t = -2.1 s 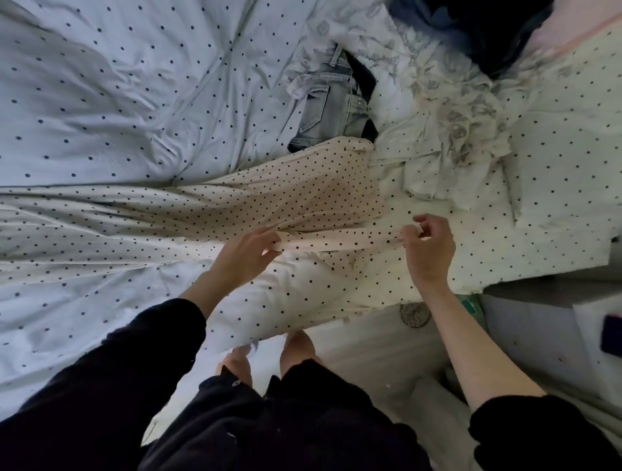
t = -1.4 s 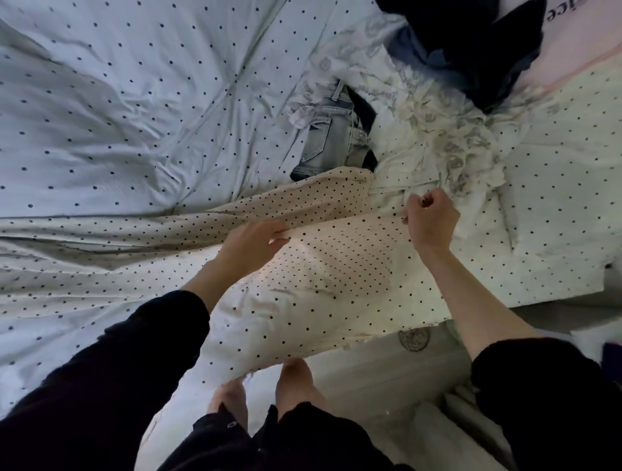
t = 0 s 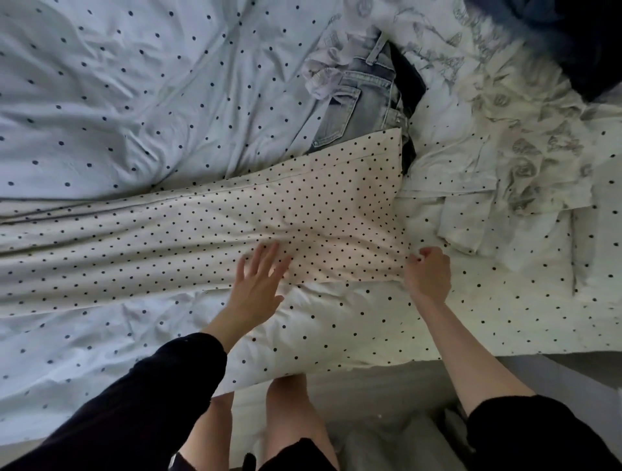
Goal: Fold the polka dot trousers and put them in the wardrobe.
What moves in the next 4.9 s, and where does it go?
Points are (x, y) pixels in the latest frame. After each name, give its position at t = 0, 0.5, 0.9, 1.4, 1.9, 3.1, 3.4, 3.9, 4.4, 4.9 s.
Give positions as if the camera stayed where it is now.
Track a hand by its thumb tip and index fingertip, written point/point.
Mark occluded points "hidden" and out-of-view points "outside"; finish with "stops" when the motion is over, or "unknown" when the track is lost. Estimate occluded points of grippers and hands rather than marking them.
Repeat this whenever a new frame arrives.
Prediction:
cream polka dot trousers: (214, 238) (139, 247) (98, 259) (61, 259) (27, 267) (3, 254) outside (118, 254) (98, 257) (175, 253)
left hand: (282, 290)/(287, 249) (167, 288)/(161, 261) outside outside outside outside outside outside outside outside
right hand: (413, 257)/(420, 252) (217, 256)/(225, 226) (1, 232)/(10, 216) outside/(24, 217) outside outside outside outside/(3, 256) outside (82, 228)/(76, 235)

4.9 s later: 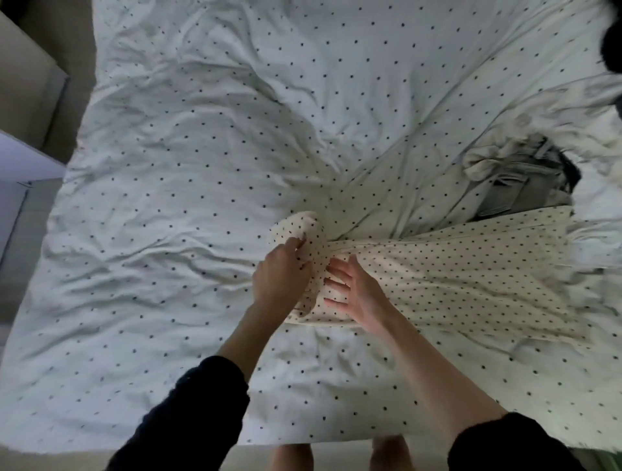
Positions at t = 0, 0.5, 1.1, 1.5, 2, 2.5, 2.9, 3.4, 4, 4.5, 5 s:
cream polka dot trousers: (423, 282) (448, 281) (456, 273) (503, 272) (488, 278) (568, 272) (549, 275) (515, 282) (523, 271) (522, 280) (537, 281)
left hand: (304, 257)/(298, 236) (321, 298)/(304, 278) (358, 265)/(348, 262) (478, 267)/(475, 264) (425, 278)/(407, 275) (609, 282)/(599, 270) (522, 289)/(525, 248) (505, 335)/(528, 270) (515, 277)/(525, 274) (486, 302)/(528, 280) (503, 293)/(533, 281)
right hand: (347, 257)/(325, 263) (375, 294)/(370, 280) (402, 259)/(392, 266) (525, 257)/(505, 271) (479, 276)/(464, 269) outside/(598, 269) (572, 314)/(575, 283) (530, 342)/(530, 282) (549, 290)/(539, 281) (556, 311)/(542, 289) (573, 320)/(545, 284)

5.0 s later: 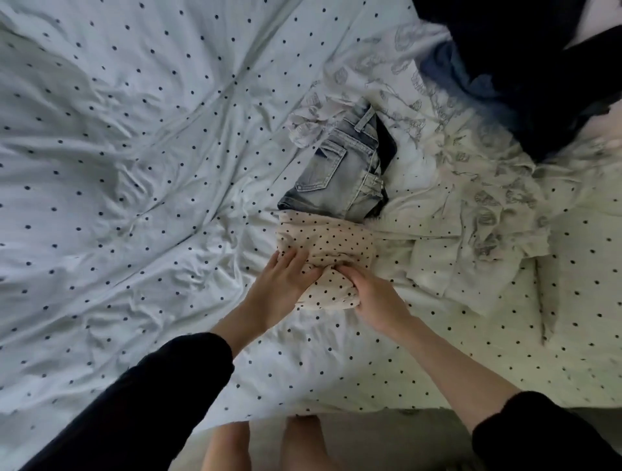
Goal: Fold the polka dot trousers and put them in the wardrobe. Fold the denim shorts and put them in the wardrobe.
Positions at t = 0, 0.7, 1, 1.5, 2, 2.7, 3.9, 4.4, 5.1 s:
cream polka dot trousers: (326, 260) outside hidden hidden hidden hidden hidden hidden hidden
left hand: (280, 277)/(316, 262) outside unknown
right hand: (356, 299)/(337, 263) outside unknown

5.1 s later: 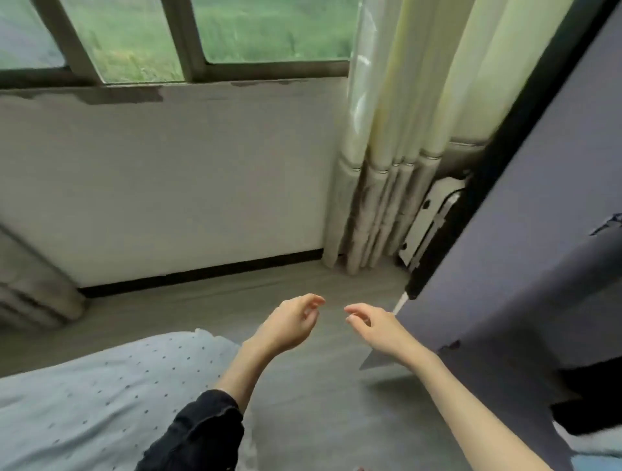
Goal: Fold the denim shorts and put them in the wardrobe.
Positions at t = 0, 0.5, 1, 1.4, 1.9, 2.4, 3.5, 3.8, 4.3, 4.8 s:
left hand: (317, 307)/(327, 298) (173, 213)/(179, 207) (51, 204)/(54, 200) outside outside outside outside outside outside unknown
right hand: (347, 317)/(340, 310) (196, 209)/(192, 212) (64, 183)/(60, 191) outside outside outside outside outside outside unknown

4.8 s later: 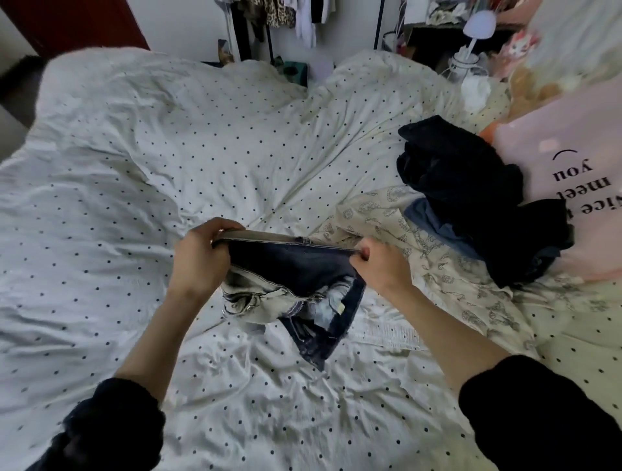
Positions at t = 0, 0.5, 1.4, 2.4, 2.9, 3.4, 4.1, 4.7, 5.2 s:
faded denim shorts: (292, 289) (300, 273) (289, 395) (302, 387) (300, 381) (302, 381) (332, 368) stops
left hand: (214, 246)/(244, 228) (224, 201)/(253, 182) (181, 357)/(191, 365) (280, 351)/(279, 340) (313, 395)/(305, 363) (237, 406)/(214, 377) (363, 375)/(367, 353) (315, 392)/(305, 359) (295, 427)/(321, 384)
right hand: (354, 254)/(362, 257) (379, 267)/(375, 284) (417, 334)/(417, 329) (311, 338)/(304, 319) (317, 325)/(314, 316) (290, 442)/(296, 404) (400, 346)/(390, 346) (347, 357)/(360, 347) (359, 398)/(352, 369)

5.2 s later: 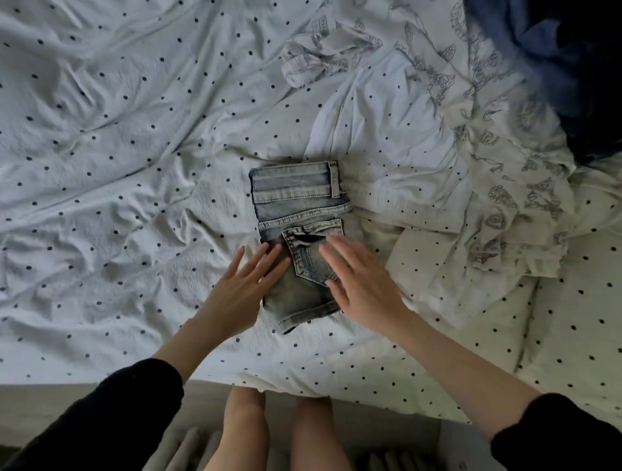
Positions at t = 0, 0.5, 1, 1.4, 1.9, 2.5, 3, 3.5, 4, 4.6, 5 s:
faded denim shorts: (304, 243) (305, 233) (294, 194) (290, 194) (289, 196) (288, 213) outside hidden hidden hidden hidden
left hand: (250, 299)/(284, 258) (274, 255)/(278, 255) (254, 178)/(251, 197) (246, 182)/(225, 185) (282, 238)/(260, 180) (241, 245)/(246, 208) outside unknown
right hand: (329, 278)/(326, 245) (337, 289)/(342, 238) (326, 174)/(329, 172) (291, 246)/(279, 210) (304, 224)/(289, 174) (307, 202)/(297, 195) outside unknown

